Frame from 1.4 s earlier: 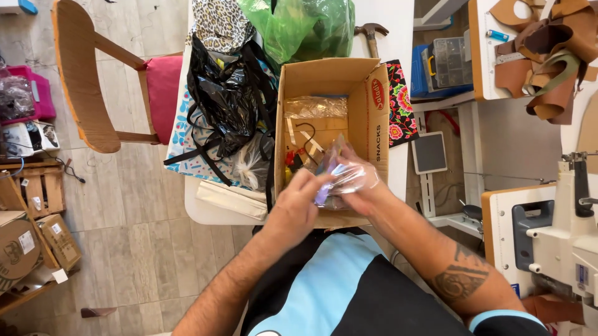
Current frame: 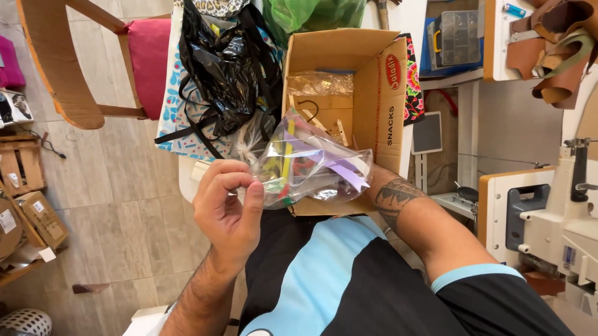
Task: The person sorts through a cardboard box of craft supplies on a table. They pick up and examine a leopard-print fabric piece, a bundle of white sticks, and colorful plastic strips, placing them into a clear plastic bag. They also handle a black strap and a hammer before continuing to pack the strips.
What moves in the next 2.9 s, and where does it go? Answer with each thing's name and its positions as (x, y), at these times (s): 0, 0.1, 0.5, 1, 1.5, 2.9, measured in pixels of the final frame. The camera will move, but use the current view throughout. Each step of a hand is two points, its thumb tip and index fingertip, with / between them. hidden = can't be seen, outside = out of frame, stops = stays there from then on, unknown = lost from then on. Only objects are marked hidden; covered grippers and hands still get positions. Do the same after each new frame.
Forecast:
clear plastic bag of colorful strips: (313, 166) (311, 166) (307, 163) (323, 163) (346, 162) (332, 162)
bunch of pink, white and blue strips: hidden hidden hidden (376, 121) (485, 123) (338, 174)
left hand: (255, 179)/(256, 185) (255, 178)/(256, 185) (256, 176)/(255, 184) (281, 165)/(279, 165) (304, 151)/(307, 152) (333, 165)/(333, 168)
right hand: (282, 146)/(276, 146) (278, 152)/(274, 152) (283, 171)/(285, 170) (345, 165)/(350, 162) (465, 138)/(460, 128) (348, 193)/(332, 181)

